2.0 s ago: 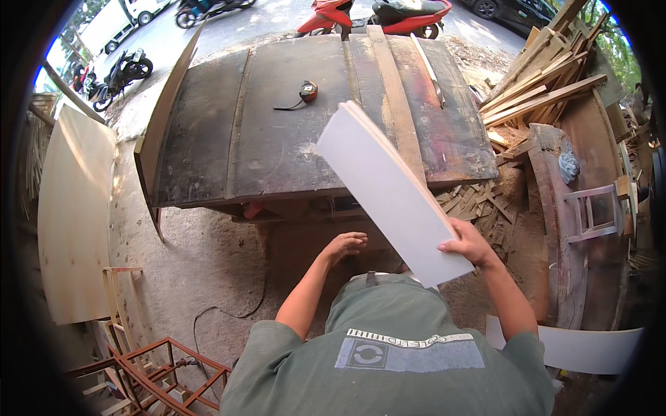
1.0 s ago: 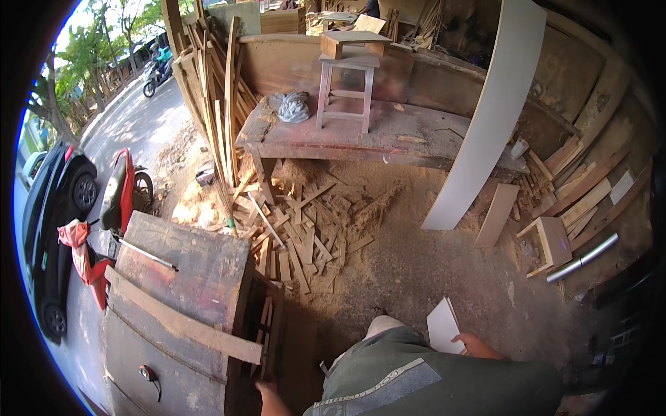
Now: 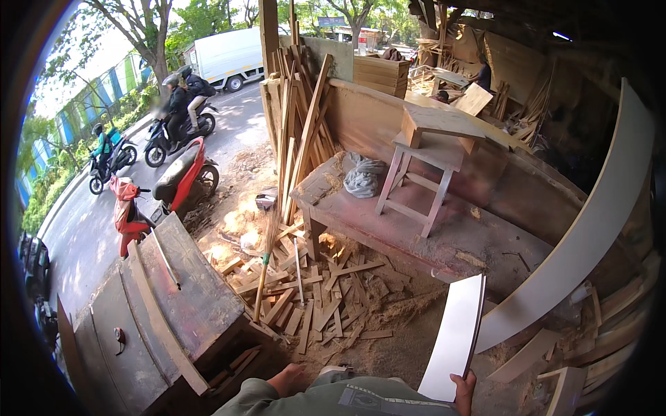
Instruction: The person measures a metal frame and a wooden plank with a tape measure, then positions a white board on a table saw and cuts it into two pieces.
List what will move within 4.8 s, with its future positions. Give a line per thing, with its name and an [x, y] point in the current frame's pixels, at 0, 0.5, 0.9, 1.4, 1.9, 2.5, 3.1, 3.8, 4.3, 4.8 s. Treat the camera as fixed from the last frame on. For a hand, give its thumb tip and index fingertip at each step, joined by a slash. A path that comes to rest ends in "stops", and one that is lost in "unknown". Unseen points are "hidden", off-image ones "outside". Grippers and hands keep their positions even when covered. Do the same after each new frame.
stack of white boards: [456, 338] [469, 269] [466, 243] stops
left hand: [306, 365]/[306, 375] [300, 337]/[302, 342] [340, 377]/[344, 383] [345, 371]/[348, 376] outside outside outside outside outside outside
right hand: [455, 378]/[457, 371] [470, 300]/[471, 296] [469, 269]/[469, 267] [481, 235]/[490, 229] [385, 318]/[385, 304] [343, 364]/[344, 355] [227, 395]/[232, 380] [213, 392]/[217, 389] [215, 389]/[220, 383] [220, 386]/[226, 381]

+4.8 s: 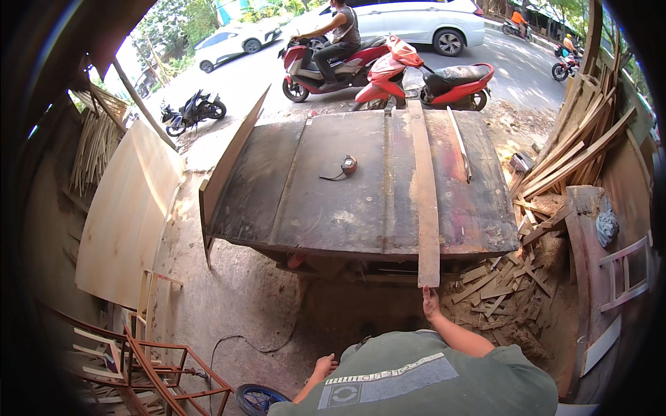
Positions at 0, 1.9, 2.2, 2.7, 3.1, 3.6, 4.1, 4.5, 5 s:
long wooden plank: [426, 189] [426, 189] [430, 187] [435, 184] [454, 220] [529, 255] [516, 355] [476, 399] [510, 414]
left hand: [333, 352]/[335, 356] [334, 356]/[337, 360] [332, 348]/[335, 352] [332, 345]/[334, 349] [332, 334]/[333, 337] [343, 317]/[342, 321] [344, 324]/[341, 326] [363, 317]/[360, 317] [462, 396]/[456, 390]
right hand: [425, 286]/[423, 283] [437, 272]/[434, 270] [436, 260]/[435, 245] [448, 254]/[448, 234] [476, 306]/[473, 283] [525, 330]/[522, 310] [488, 405]/[492, 392] outside/[461, 413] outside

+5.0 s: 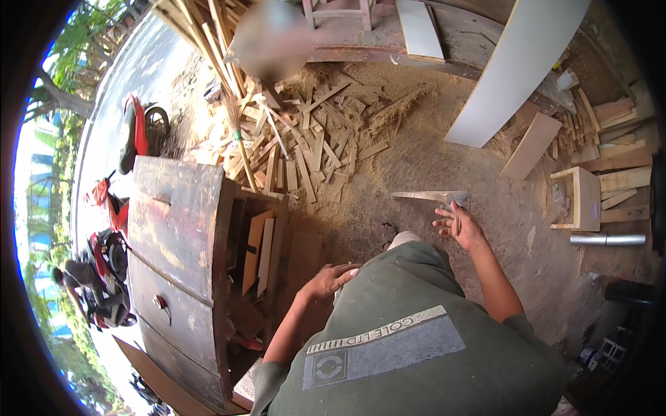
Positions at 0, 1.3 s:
long wooden plank: [429, 197] [473, 73]
left hand: [351, 279]/[354, 271] [318, 148]/[319, 156]
right hand: [455, 201]/[444, 204] [492, 68]/[488, 74]

